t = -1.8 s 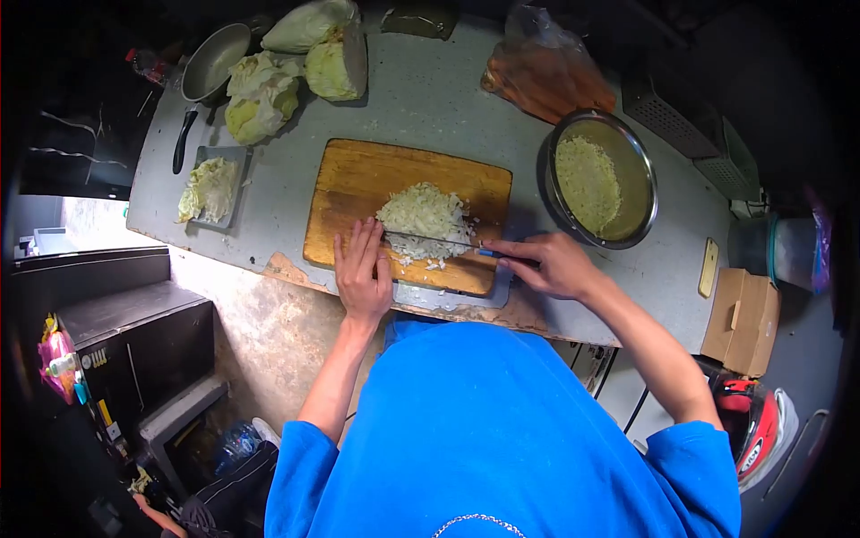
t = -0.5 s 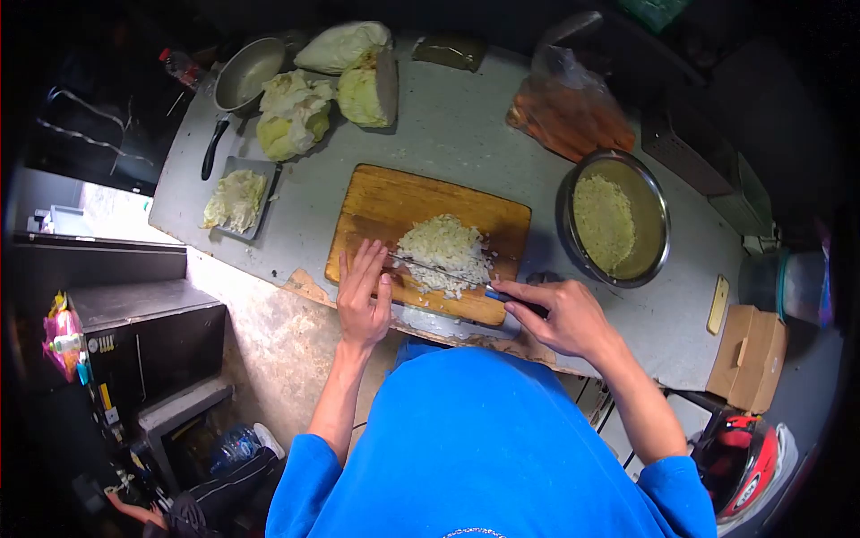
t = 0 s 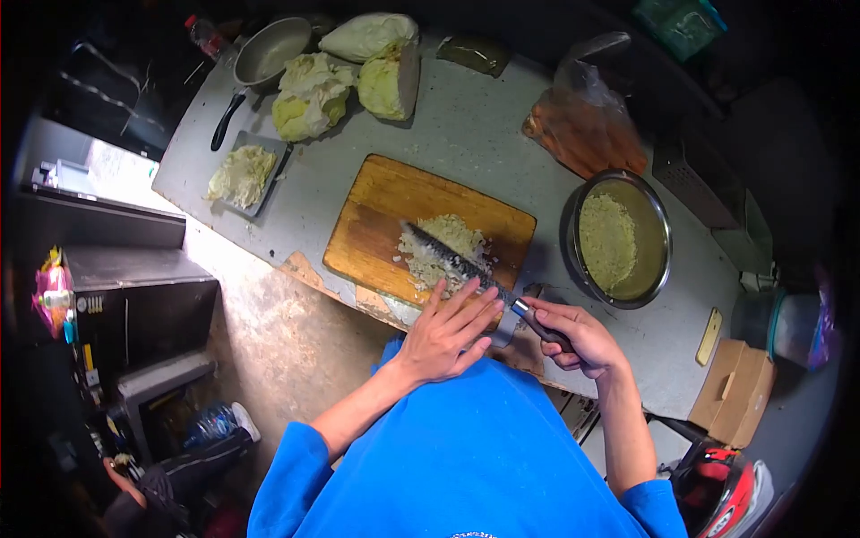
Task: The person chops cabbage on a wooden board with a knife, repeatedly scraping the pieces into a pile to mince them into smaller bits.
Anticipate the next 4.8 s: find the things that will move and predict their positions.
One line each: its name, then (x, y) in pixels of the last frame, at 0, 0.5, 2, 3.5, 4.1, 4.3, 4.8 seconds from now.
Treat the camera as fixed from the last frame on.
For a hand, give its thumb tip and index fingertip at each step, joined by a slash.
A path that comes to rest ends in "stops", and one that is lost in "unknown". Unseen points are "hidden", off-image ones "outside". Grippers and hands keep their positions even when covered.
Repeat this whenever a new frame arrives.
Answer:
kitchen knife with black handle: (492, 285) (492, 288) (494, 292) (499, 305) (493, 339) (496, 308) (482, 302)
left hand: (481, 339)/(494, 304) (471, 313)/(459, 265) (484, 321)/(463, 277) (403, 270)/(384, 240) (365, 236)/(373, 213) (352, 249)/(369, 230) (378, 256)/(380, 232)
right hand: (537, 313)/(520, 300) (540, 323)/(526, 303) (566, 339)/(533, 305) (555, 362)/(554, 336) (540, 366)/(537, 348) (541, 341)/(539, 325) (525, 332)/(523, 313)

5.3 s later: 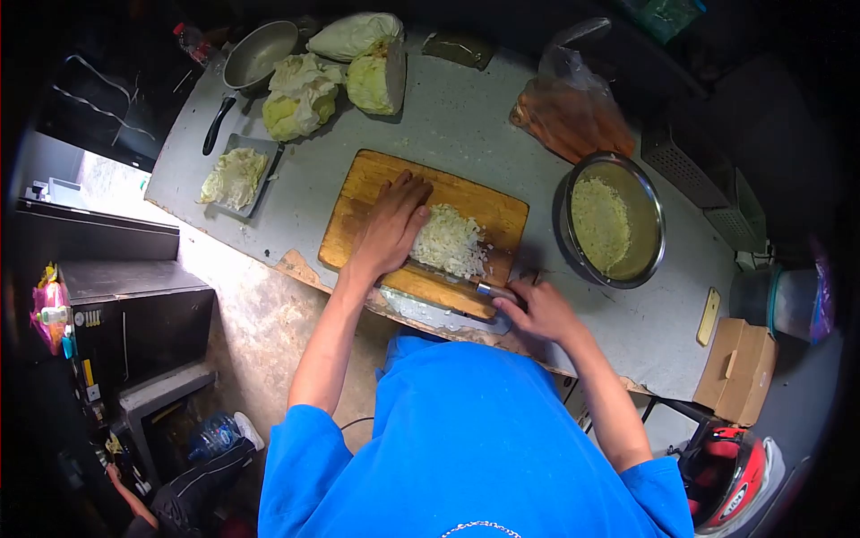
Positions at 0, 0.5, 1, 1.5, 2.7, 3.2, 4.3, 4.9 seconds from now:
kitchen knife with black handle: (462, 281) (463, 280) (470, 280) (471, 279) (469, 272) stops
left hand: (424, 209)/(427, 186) (428, 203)/(427, 185) (417, 201)/(416, 187) (421, 201)/(424, 189) (423, 189)/(426, 183) (426, 188)/(430, 179) (422, 196)/(430, 191) (426, 196)/(432, 192)
right hand: (495, 301)/(506, 296) (501, 290)/(517, 306) (514, 278)/(523, 298) (519, 272)/(526, 295) (515, 261)/(520, 288) (518, 260)/(521, 281) (519, 256)/(528, 277) (519, 266)/(525, 286)

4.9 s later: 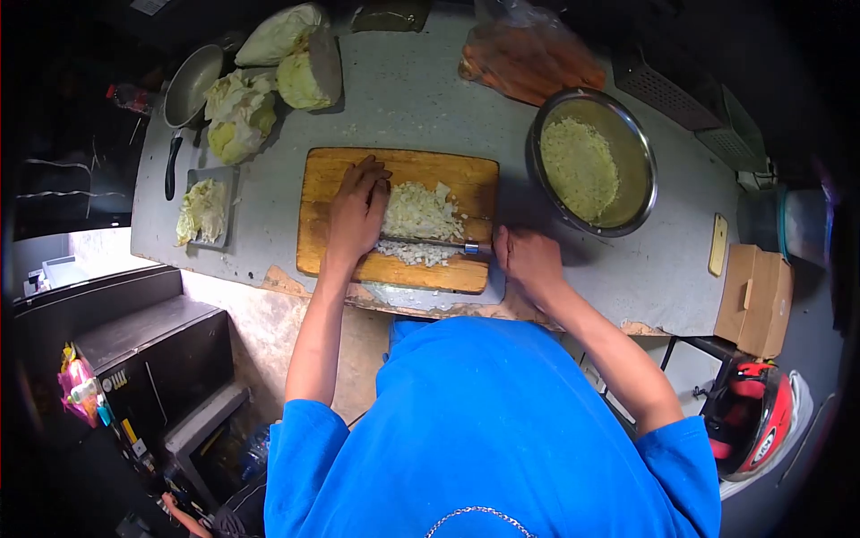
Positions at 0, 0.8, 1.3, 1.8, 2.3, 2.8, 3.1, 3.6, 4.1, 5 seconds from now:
kitchen knife with black handle: (450, 245) (451, 242) (449, 237) (443, 233) (444, 236) (448, 242) (442, 230) stops
left hand: (381, 183)/(389, 175) (377, 182)/(384, 174) (374, 182)/(380, 176) (371, 180)/(377, 172) (377, 178)/(384, 171) (376, 185)/(382, 176) (368, 170)/(373, 161) (377, 170)/(382, 158) stops
right hand: (498, 232)/(510, 250) (499, 227)/(512, 250) (494, 222)/(505, 244) (489, 219)/(503, 242) (472, 247)/(493, 241) (480, 258)/(478, 237) (482, 251)/(458, 222) (477, 249)/(458, 227) (478, 246)/(459, 227) (480, 241)/(461, 223)

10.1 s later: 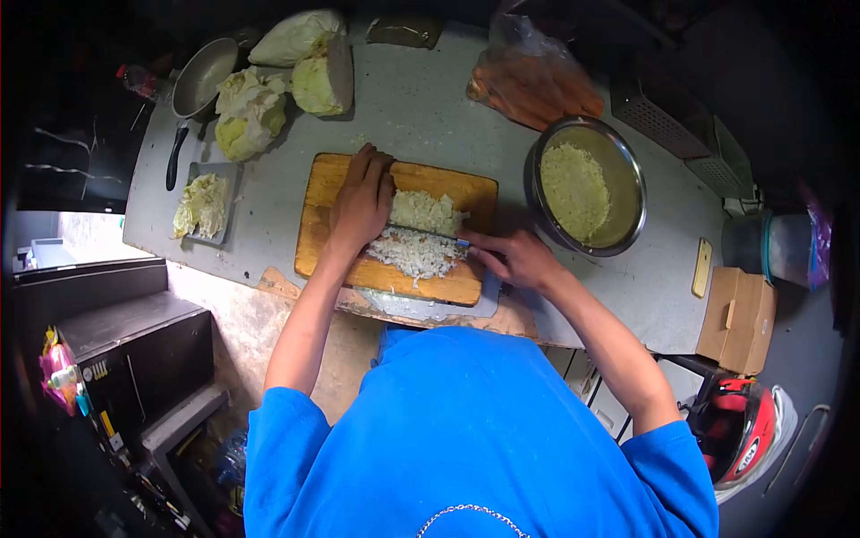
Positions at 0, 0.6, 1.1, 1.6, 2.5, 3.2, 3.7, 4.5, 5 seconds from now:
kitchen knife with black handle: (447, 238) (441, 241) (431, 301) (443, 270) (443, 268) (452, 243) (449, 256) (459, 243) (455, 252)
left hand: (386, 178)/(388, 161) (376, 177)/(378, 157) (368, 232)/(370, 213) (355, 214)/(356, 191) (404, 315)/(399, 305) (418, 301)/(413, 293) (433, 316)/(438, 305) (418, 310)/(401, 302) (423, 306)/(418, 302)
right hand: (478, 255)/(459, 234) (479, 261)/(457, 243) (460, 315)/(447, 297) (479, 289)/(466, 269) (482, 290)/(470, 273) (495, 277)/(487, 256) (488, 287)/(479, 264) (499, 285)/(494, 262) (495, 288)/(489, 262)

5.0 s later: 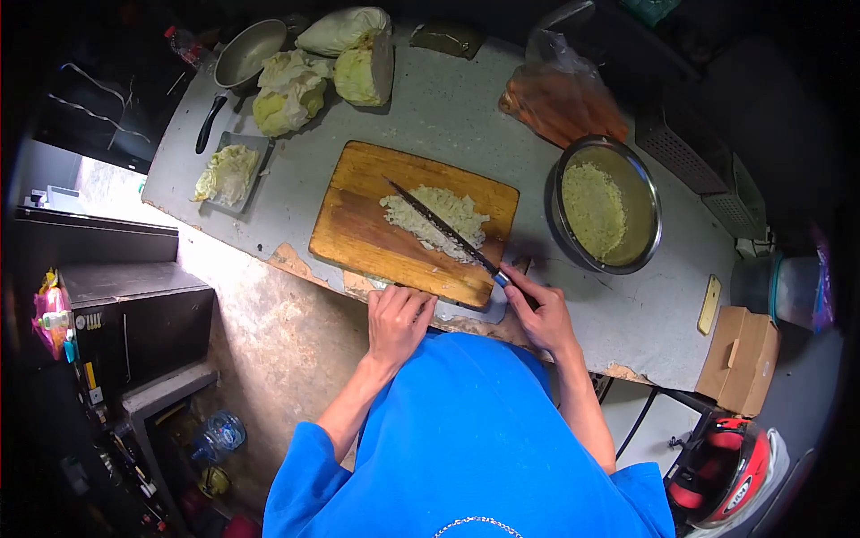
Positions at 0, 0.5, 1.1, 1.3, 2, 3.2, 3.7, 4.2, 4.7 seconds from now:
kitchen knife with black handle: (470, 250) (486, 238) (479, 245) (480, 246) (472, 248) (463, 252) (459, 255) (462, 245) (459, 241)
left hand: (431, 301)/(427, 296) (416, 287)/(409, 279) (437, 305)/(432, 299) (432, 289)/(428, 284) (374, 214)/(376, 203) (399, 170)/(405, 161) (398, 173)/(402, 169) stops
right hand: (506, 290)/(502, 264) (520, 285)/(519, 261) (515, 285)/(512, 261) (514, 286)/(511, 262) (512, 285)/(509, 259) (491, 272)/(515, 269) (488, 273)/(507, 267) (491, 262)/(509, 255) (489, 259)/(518, 251)

